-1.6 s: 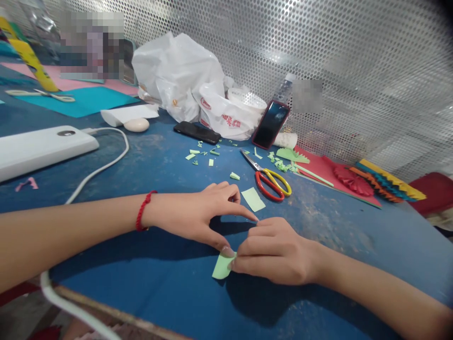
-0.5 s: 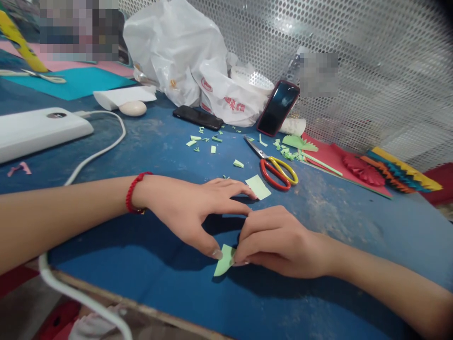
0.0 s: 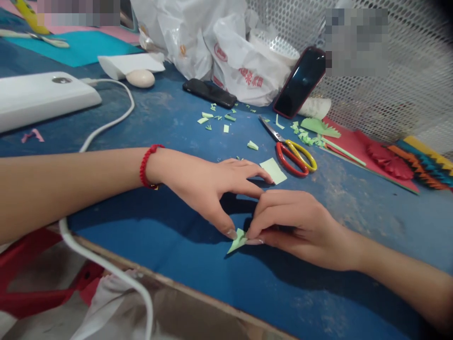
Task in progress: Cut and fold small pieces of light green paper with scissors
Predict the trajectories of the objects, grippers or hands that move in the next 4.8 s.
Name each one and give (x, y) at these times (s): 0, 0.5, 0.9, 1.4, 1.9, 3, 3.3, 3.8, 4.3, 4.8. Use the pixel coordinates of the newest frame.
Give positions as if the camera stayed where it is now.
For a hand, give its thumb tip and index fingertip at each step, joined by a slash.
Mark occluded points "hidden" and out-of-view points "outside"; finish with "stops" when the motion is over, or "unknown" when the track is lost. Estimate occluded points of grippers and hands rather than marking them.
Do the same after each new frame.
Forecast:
small light green paper piece: (237, 242) (235, 246) (235, 247) (235, 246) (236, 253) (234, 247) stops
left hand: (235, 238)/(269, 212) (237, 239)/(261, 223) (234, 238)/(261, 222) (227, 243)/(257, 221) (227, 240)/(274, 211) (219, 256)/(283, 189) (215, 264)/(286, 182) (216, 268)/(287, 188) (232, 267)/(287, 189) (228, 255)/(287, 193)
right hand: (256, 236)/(250, 245) (248, 251)/(245, 251) (246, 251)/(246, 254) (248, 247)/(247, 251) (247, 277)/(239, 264) (246, 248)/(248, 249) (246, 243)/(247, 247) (242, 242)/(244, 247) stops

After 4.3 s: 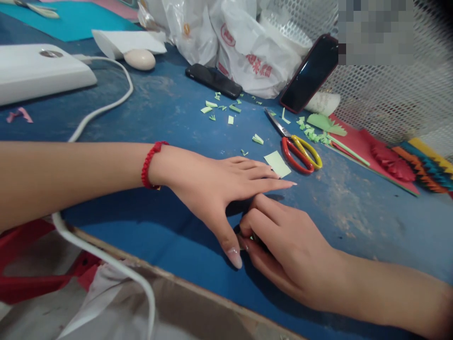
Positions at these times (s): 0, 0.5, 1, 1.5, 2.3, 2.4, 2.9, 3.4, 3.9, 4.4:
left hand: (236, 264)/(294, 185) (231, 251)/(293, 190) (231, 251)/(294, 190) (232, 249)/(295, 191) (237, 251)/(293, 192) stops

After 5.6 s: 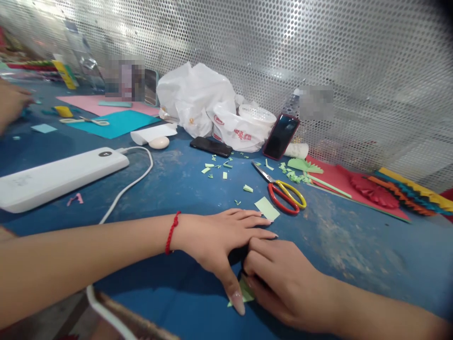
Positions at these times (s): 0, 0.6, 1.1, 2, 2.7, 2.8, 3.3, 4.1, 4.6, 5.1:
small light green paper piece: (244, 293) (245, 294) (249, 292) (244, 285) (260, 230) (263, 221) (265, 230) (269, 218) (261, 199) (247, 171)
scissors with red and yellow handles: (279, 190) (279, 190) (279, 190) (279, 190) (279, 190) (279, 190) (279, 190) (279, 190) (279, 187) (316, 179)
left hand: (237, 315)/(281, 236) (239, 320)/(276, 223) (248, 315)/(276, 220) (271, 224)/(284, 222) (270, 209)/(262, 218) (270, 224)/(251, 219) (269, 223)/(254, 239) (273, 216)/(259, 226) (264, 197)/(257, 204) (251, 176)/(249, 176)
right hand: (248, 278)/(249, 283) (253, 306)/(245, 283) (257, 303)/(249, 284) (244, 288)/(252, 283) (261, 233)/(267, 235) (263, 226)/(268, 228) (261, 226)/(267, 214) (270, 220)/(273, 192) (290, 205)/(294, 192) (304, 171)/(300, 191)

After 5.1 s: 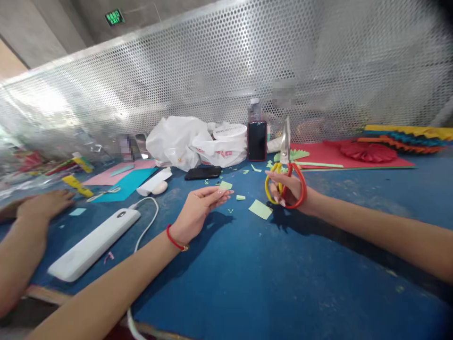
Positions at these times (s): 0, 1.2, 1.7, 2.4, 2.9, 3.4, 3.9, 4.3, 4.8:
small light green paper piece: (225, 187) (223, 185) (220, 188) (228, 196) (226, 197) stops
scissors with red and yellow handles: (286, 170) (276, 193) (272, 217) (271, 217) (270, 218) (270, 216) (270, 213) (267, 214) (266, 215)
left hand: (228, 190)/(230, 190) (222, 188)/(210, 175) (219, 191)/(205, 179) (228, 198)/(215, 180) (228, 199)/(215, 178) (229, 200)/(217, 180) (228, 200)/(216, 179) (226, 199)/(214, 179) (226, 200)/(213, 177)
right hand: (267, 170)/(275, 186) (257, 193)/(267, 209) (249, 226)/(265, 231) (246, 227)/(264, 231) (246, 227)/(266, 230) (246, 226)/(265, 231) (249, 227)/(266, 231) (246, 229)/(265, 229) (244, 233)/(270, 228)

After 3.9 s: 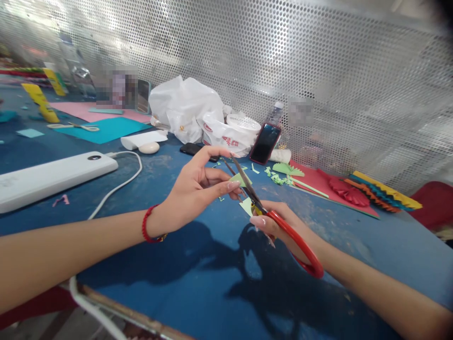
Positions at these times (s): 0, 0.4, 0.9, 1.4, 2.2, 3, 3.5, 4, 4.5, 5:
small light green paper piece: (239, 180) (239, 180) (236, 180) (234, 178) (245, 201) (245, 226) (244, 229) (244, 231) (242, 219) (242, 223)
scissors with red and yellow handles: (267, 213) (264, 213) (262, 214) (262, 211) (259, 191) (265, 195) stops
left hand: (241, 184)/(233, 159) (239, 183)/(231, 158) (238, 183)/(231, 155) (239, 182)/(228, 155) (244, 196)/(246, 193) (251, 214)/(258, 204) (243, 232)/(263, 205) (243, 229)/(266, 206) (246, 228)/(261, 192) (240, 240)/(263, 190)
right hand: (249, 218)/(259, 229) (245, 220)/(259, 227) (241, 223)/(264, 227) (242, 224)/(262, 226) (257, 207)/(255, 199) (251, 229)/(247, 227) (256, 231)/(249, 232) (254, 234)/(248, 231) (249, 221)/(249, 225) (243, 224)/(248, 228)

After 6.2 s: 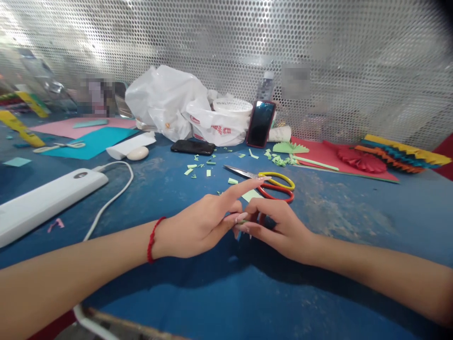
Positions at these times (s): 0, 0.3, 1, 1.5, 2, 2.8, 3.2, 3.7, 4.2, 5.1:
left hand: (239, 216)/(262, 181) (240, 216)/(264, 183) (241, 217)/(260, 178) (242, 213)/(262, 178) (247, 221)/(273, 192) (249, 221)/(263, 200) (246, 224)/(269, 200) (247, 222)/(272, 198) (248, 209)/(261, 183) (247, 206)/(253, 168)
right hand: (243, 225)/(245, 229) (240, 226)/(242, 232) (241, 225)/(248, 231) (239, 227)/(244, 232) (241, 236)/(250, 242) (240, 240)/(253, 236) (244, 230)/(257, 235) (242, 237)/(254, 238) (247, 228)/(252, 221) (249, 215)/(245, 216)

